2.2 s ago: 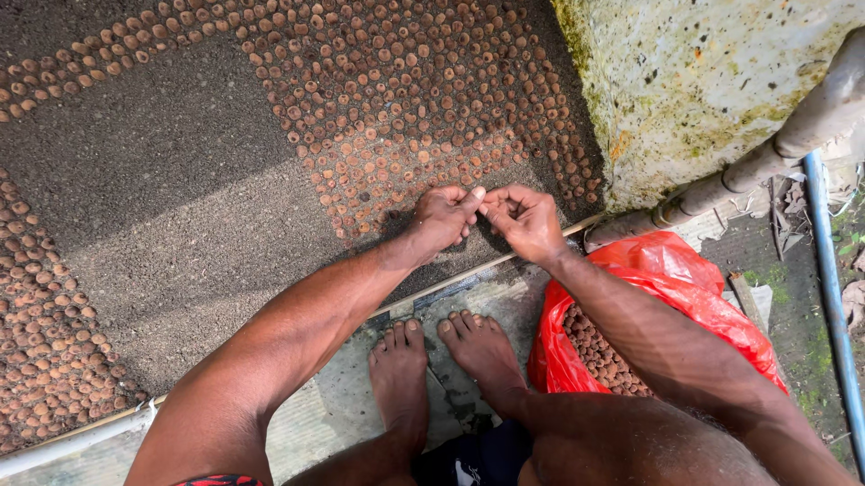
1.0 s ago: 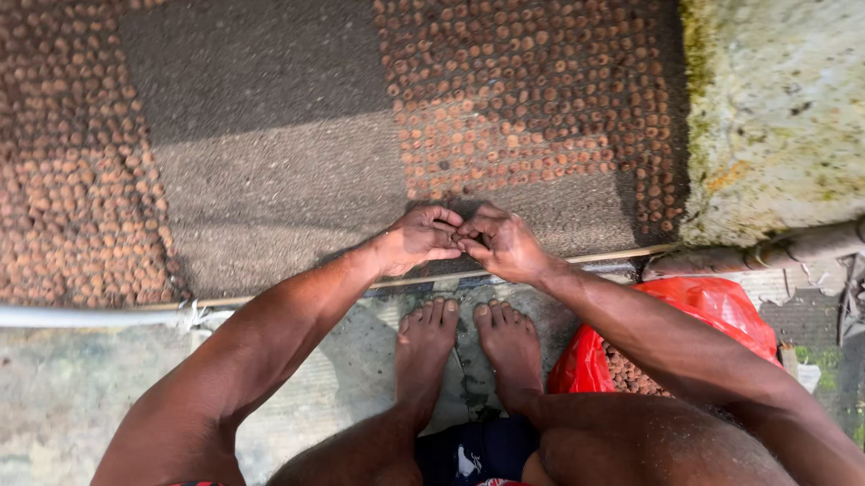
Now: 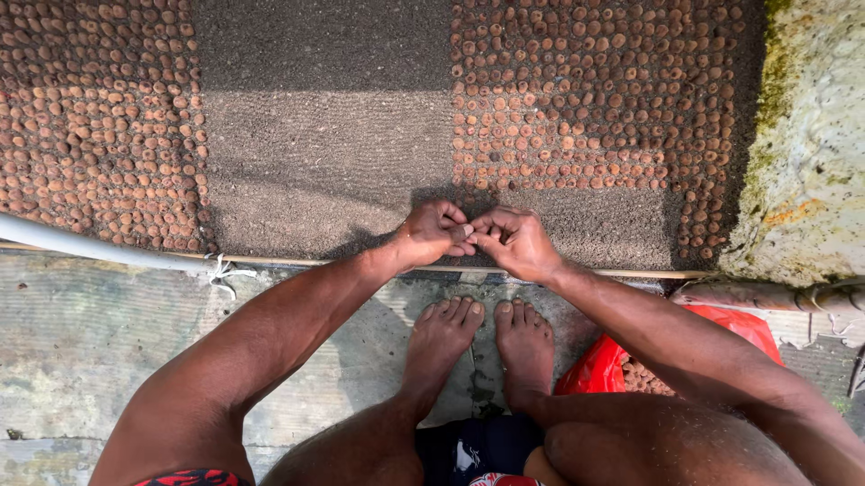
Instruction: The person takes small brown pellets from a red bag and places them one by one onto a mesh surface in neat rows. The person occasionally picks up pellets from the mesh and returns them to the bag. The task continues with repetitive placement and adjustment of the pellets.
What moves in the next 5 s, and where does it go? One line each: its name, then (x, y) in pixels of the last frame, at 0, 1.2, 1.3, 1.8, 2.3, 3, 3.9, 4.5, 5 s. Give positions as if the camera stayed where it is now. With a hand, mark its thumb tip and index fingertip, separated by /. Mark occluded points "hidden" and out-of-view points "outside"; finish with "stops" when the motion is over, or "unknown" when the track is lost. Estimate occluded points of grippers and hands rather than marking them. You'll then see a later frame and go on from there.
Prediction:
handful of brown pellets: hidden hidden hidden hidden hidden hidden hidden (627, 238) (556, 151)
small brown pellet: (472, 238) (483, 195) (484, 196) hidden hidden hidden hidden hidden hidden
left hand: (466, 229)/(463, 224) (463, 213)/(464, 202) (469, 214)/(466, 207) (485, 219)/(483, 216) (490, 208)/(492, 198) (511, 218)/(506, 215) (501, 214)/(513, 191) (547, 205)/(549, 200) (523, 121)/(559, 148)
right hand: (476, 235)/(473, 226) (488, 203)/(486, 195) (489, 204)/(486, 192) (508, 205)/(508, 201) (517, 195)/(515, 188) (557, 199)/(555, 200) (526, 211)/(529, 200) (624, 222)/(613, 228) (581, 112)/(567, 107)

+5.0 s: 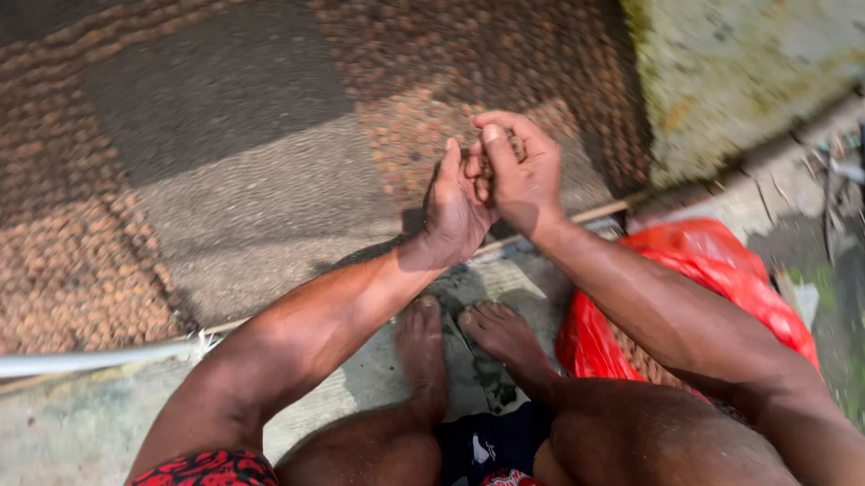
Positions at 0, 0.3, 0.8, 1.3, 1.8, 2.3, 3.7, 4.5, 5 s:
handful of brown pellets: (481, 167) (470, 175) (471, 205) (491, 201) (460, 244) (435, 227) (446, 231) (467, 228) (466, 214)
left hand: (447, 142)/(484, 163) (452, 150)/(497, 137) (472, 177)/(503, 181) (493, 189)/(510, 203) (470, 222)/(480, 237) (445, 205)/(452, 215) (457, 212)/(464, 219) (474, 209)/(484, 215) (473, 188)/(482, 198)
right hand: (490, 128)/(478, 124) (458, 171)/(459, 156) (459, 207)/(466, 186) (487, 198)/(489, 187) (527, 200)/(535, 198) (493, 207)/(500, 189) (509, 194)/(510, 191) (512, 199)/(515, 193) (492, 251)/(496, 244)

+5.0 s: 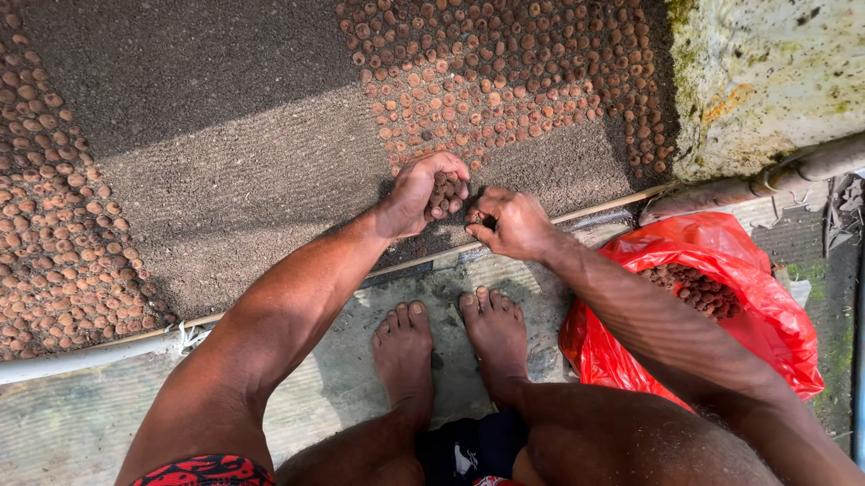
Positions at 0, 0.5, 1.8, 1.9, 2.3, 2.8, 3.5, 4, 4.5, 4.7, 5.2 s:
handful of brown pellets: (446, 193) (448, 195) (479, 236) (481, 234) (479, 210) (482, 208) (487, 213) (501, 224) (500, 210) stops
small brown pellet: (473, 220) (502, 154) hidden hidden hidden hidden hidden hidden hidden hidden hidden
small brown pellet: hidden hidden hidden hidden (526, 165) (515, 188) hidden hidden hidden hidden hidden
small brown pellet: hidden hidden hidden hidden hidden hidden hidden hidden (537, 181) (545, 154) (559, 153)
left hand: (451, 165)/(462, 175) (458, 169)/(467, 180) (483, 181)/(499, 216) (484, 184)/(501, 214) (485, 179)/(494, 191) (487, 180)/(498, 185) (498, 177)/(505, 180) (506, 190)/(517, 191) (507, 187)/(518, 197) (509, 190)/(522, 197) (510, 185)/(516, 190)
right hand: (476, 229)/(480, 222) (506, 157)/(506, 152) (482, 217)/(485, 204) (488, 216)/(489, 207) (527, 167)/(528, 160) (516, 196)/(521, 185) (509, 202)/(508, 181) (512, 222)/(511, 207) (538, 179)/(549, 169) (547, 156)/(556, 152) (559, 159)/(563, 145)

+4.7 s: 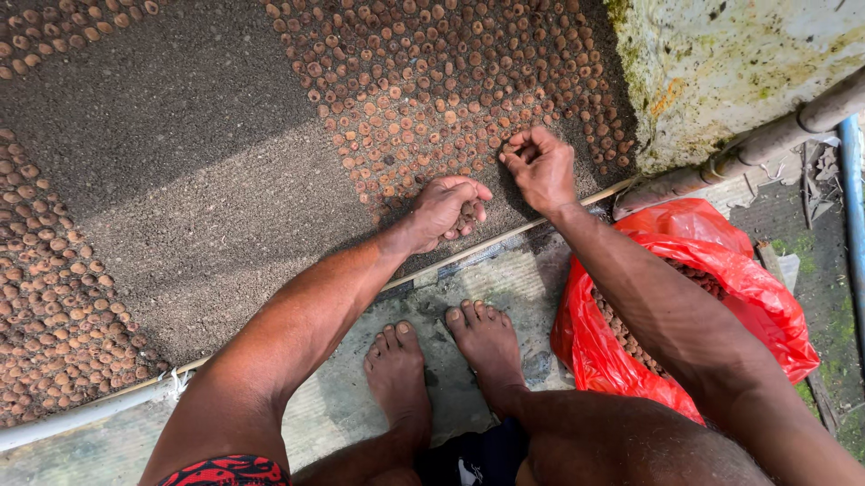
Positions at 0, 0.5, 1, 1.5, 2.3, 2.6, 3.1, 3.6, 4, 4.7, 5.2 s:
handful of brown pellets: (468, 213) (466, 212) (468, 210) (476, 214) (501, 202) (490, 199) (490, 202) (491, 201) (490, 198) (499, 210) (508, 192)
small brown pellet: hidden hidden hidden hidden (516, 188) (534, 146) (531, 148) hidden hidden hidden hidden
left hand: (473, 192)/(487, 197) (473, 187)/(480, 191) (474, 180)/(485, 193) (477, 179)/(490, 203) (501, 174)/(510, 187) (498, 173)/(507, 184) (497, 174)/(506, 185) (498, 175)/(507, 186) (498, 175)/(508, 185) (500, 181)/(515, 192) (509, 171)/(527, 173)
right hand: (506, 155)/(514, 150) (519, 157)/(520, 143) (523, 159)/(519, 140) (485, 214)/(478, 194) (522, 185)/(519, 175) (536, 153)/(538, 136) (534, 155)/(530, 147) (554, 145)/(550, 144) (539, 153)/(537, 143) (517, 196)/(516, 191) (563, 151)/(559, 142)

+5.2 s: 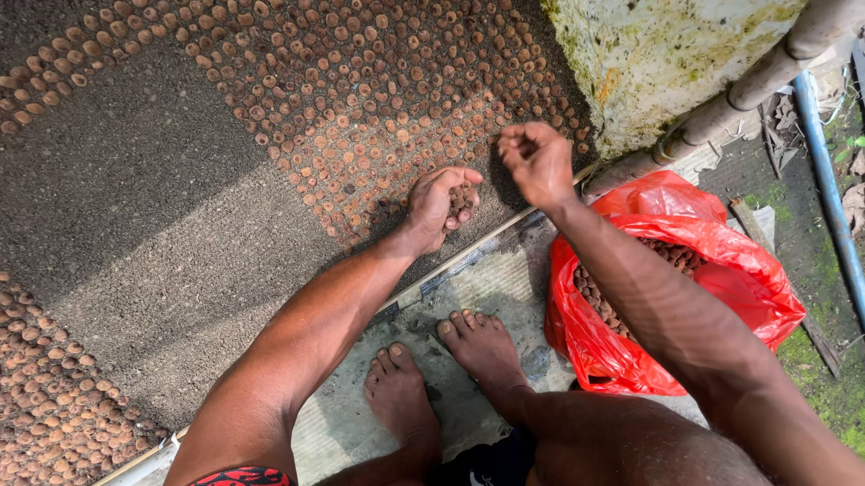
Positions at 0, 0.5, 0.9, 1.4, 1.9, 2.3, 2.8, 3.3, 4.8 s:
handful of brown pellets: (462, 200) (460, 205) (461, 206) (461, 207) (464, 209) (467, 209) (474, 203) (472, 200) (341, 282)
small brown pellet: hidden hidden hidden hidden hidden hidden (485, 186) (525, 123) hidden
left hand: (459, 180)/(477, 177) (459, 185)/(477, 184) (460, 187)/(478, 185) (460, 184)/(479, 182) (468, 184)/(481, 179) (471, 189)/(480, 167) (480, 181)/(493, 156) (474, 175)/(491, 157) (334, 260)/(347, 266)
right hand: (509, 149)/(504, 141) (514, 141)/(512, 135) (524, 132)/(522, 126) (524, 133)/(521, 140) (475, 202)/(475, 197) (477, 193)/(475, 186) (489, 186)/(485, 175) (521, 126)/(529, 121) (362, 254)/(357, 248)

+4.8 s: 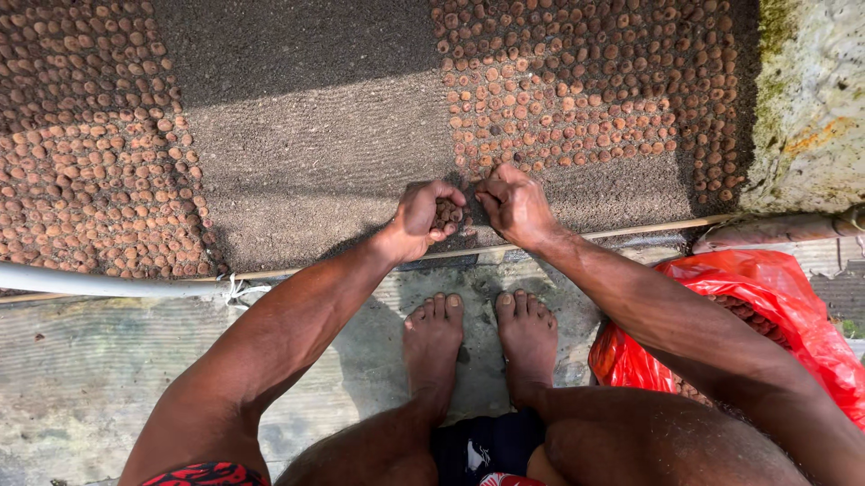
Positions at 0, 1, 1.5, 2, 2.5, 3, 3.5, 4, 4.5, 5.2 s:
handful of brown pellets: (446, 213) (453, 220) (465, 229) (467, 220) (473, 224) (478, 219) (487, 218) (487, 217) (495, 225) (492, 214)
small brown pellet: hidden hidden hidden hidden (496, 203) (507, 182) hidden hidden hidden hidden
small brown pellet: hidden hidden hidden hidden hidden hidden hidden hidden (504, 216) (527, 178)
left hand: (449, 189)/(459, 201) (456, 197)/(463, 208) (466, 208)/(478, 218) (469, 197)/(478, 208) (478, 199)/(487, 213) (491, 186)/(495, 208) (495, 195)/(504, 210) (500, 186)/(501, 202) (504, 190)/(509, 222) (500, 197)/(513, 203)
right hand: (481, 196)/(480, 188) (488, 188)/(489, 187) (476, 238)/(478, 227) (496, 186)/(502, 183) (497, 203)/(499, 204) (507, 185)/(515, 178) (512, 195)/(510, 187) (516, 183)/(516, 177) (509, 222)/(507, 211) (532, 178)/(534, 177)

